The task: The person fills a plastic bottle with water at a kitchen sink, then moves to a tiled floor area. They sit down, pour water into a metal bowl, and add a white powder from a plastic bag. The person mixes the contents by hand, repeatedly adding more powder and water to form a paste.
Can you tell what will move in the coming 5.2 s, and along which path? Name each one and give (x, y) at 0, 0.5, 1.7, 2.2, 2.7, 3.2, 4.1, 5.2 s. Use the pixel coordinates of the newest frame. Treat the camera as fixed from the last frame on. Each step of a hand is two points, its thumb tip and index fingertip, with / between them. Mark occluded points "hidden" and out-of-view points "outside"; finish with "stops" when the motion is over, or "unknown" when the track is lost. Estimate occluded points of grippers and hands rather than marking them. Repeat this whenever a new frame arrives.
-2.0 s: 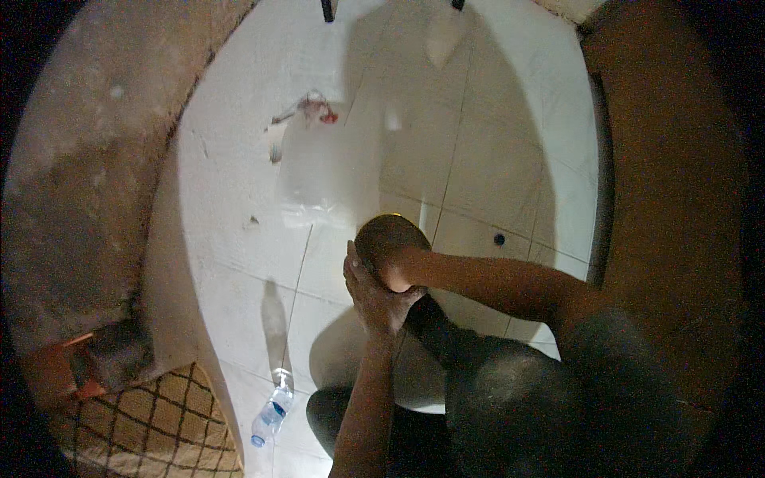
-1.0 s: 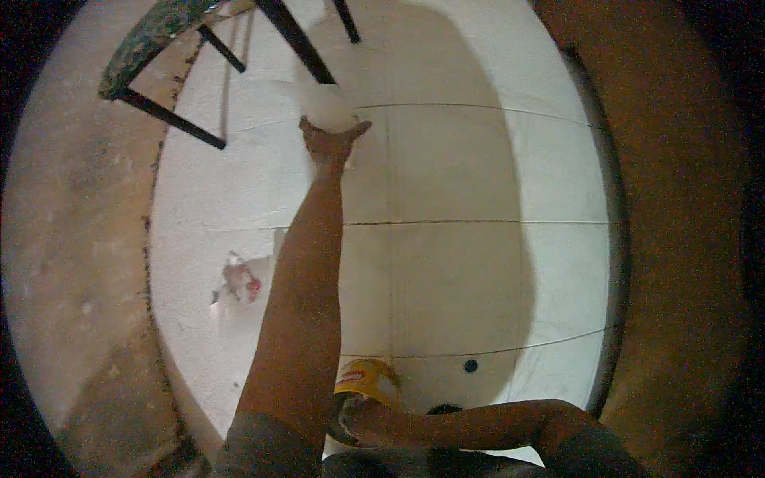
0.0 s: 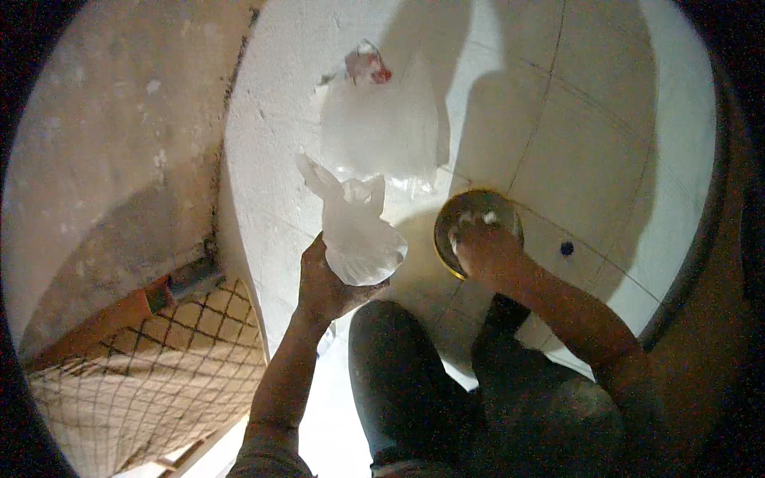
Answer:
small plastic bag of white powder: (359, 239) (434, 274) (459, 243) (449, 244) (452, 246) (444, 243) (438, 231) (463, 263)
left hand: (390, 283)/(361, 227) (436, 332)/(417, 276) (455, 333)/(438, 275) (450, 333)/(430, 273) (454, 330)/(432, 272) (448, 326)/(428, 269) (444, 315)/(423, 260) (450, 245)/(445, 211)
right hand: (459, 245)/(461, 235) (474, 248)/(478, 239) (486, 208)/(492, 205) (483, 211)/(489, 200) (484, 212)/(490, 202) (475, 208)/(482, 199) (491, 233)/(493, 228) (514, 225)/(510, 222)

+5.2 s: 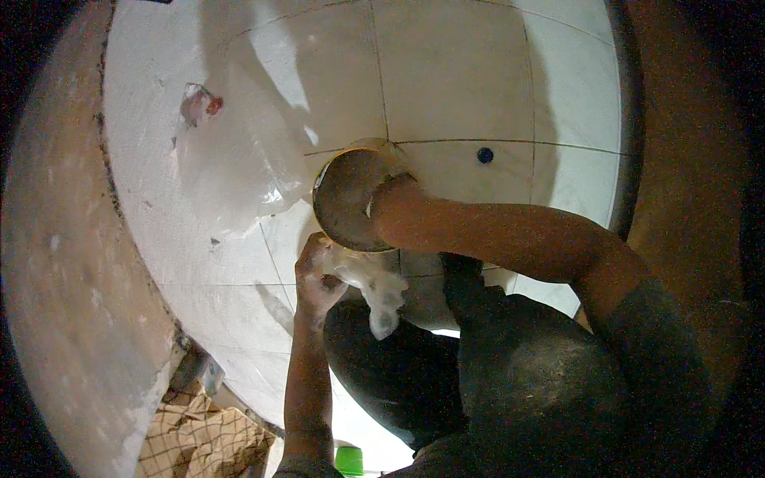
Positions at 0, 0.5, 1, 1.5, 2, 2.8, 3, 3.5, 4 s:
small plastic bag of white powder: (362, 275) (345, 270) (362, 279) (325, 287) (280, 278) (256, 93) (269, 87) (259, 82) outside
left hand: (348, 262)/(336, 239) (331, 261)/(327, 234) (368, 285)/(358, 272) (298, 329)/(292, 328) (239, 335)/(213, 317) (214, 73)/(215, 47) (230, 79)/(243, 47) (227, 38)/(234, 31) unknown
right hand: (399, 227)/(396, 223) (400, 217)/(399, 210) (403, 215)/(401, 208) (389, 214)/(393, 204) (383, 213)/(380, 201) (395, 236)/(393, 230) (390, 221)/(390, 217) (402, 218)/(400, 212) (383, 241)/(381, 231)

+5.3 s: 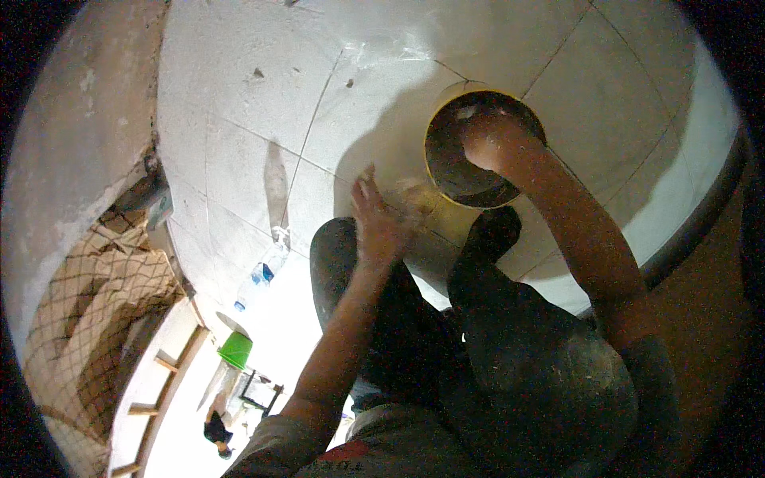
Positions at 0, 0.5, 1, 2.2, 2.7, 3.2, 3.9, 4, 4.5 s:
round yellow mixing container: (484, 146) (484, 146) (484, 146) (484, 146) (484, 146) (484, 146) (498, 141) (496, 141) (508, 142)
left hand: (415, 199)/(369, 165) (434, 197)/(416, 179) (419, 193)/(418, 182) (446, 197)/(432, 168) (422, 197)/(423, 185) (497, 200)/(457, 99) (506, 199)/(463, 94) stops
right hand: (468, 144)/(467, 136) (483, 139)/(479, 129) (477, 135)/(472, 124) (479, 128)/(480, 121) (472, 129)/(472, 121) (463, 141)/(465, 130) (476, 151)/(472, 133) (480, 155)/(475, 138) (493, 155)/(488, 136)

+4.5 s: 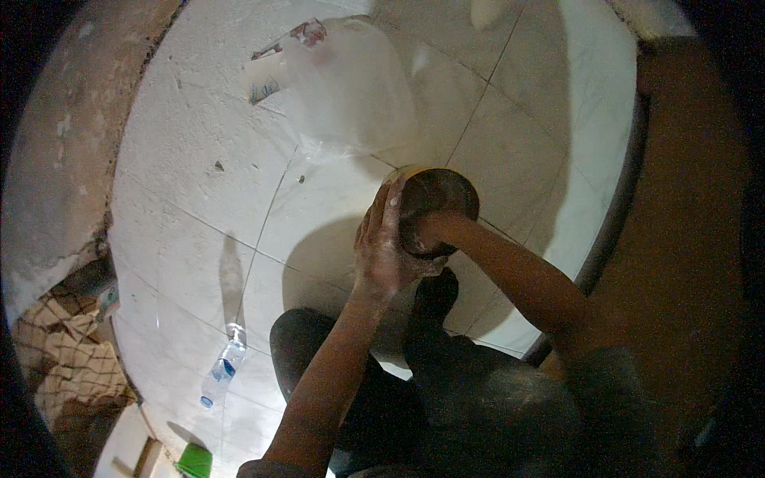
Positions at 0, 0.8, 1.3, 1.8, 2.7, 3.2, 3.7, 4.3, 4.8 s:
left hand: (442, 257)/(401, 173) (446, 253)/(406, 173) (447, 247)/(407, 171) (445, 244)/(408, 172) (452, 249)/(410, 168) stops
right hand: (423, 232)/(416, 216) (427, 195)/(426, 185) (423, 209)/(417, 189) (407, 188)/(406, 178) (414, 204)/(411, 188) (415, 220)/(407, 203) (419, 210)/(412, 193) (424, 225)/(420, 206) (466, 271)/(478, 249)

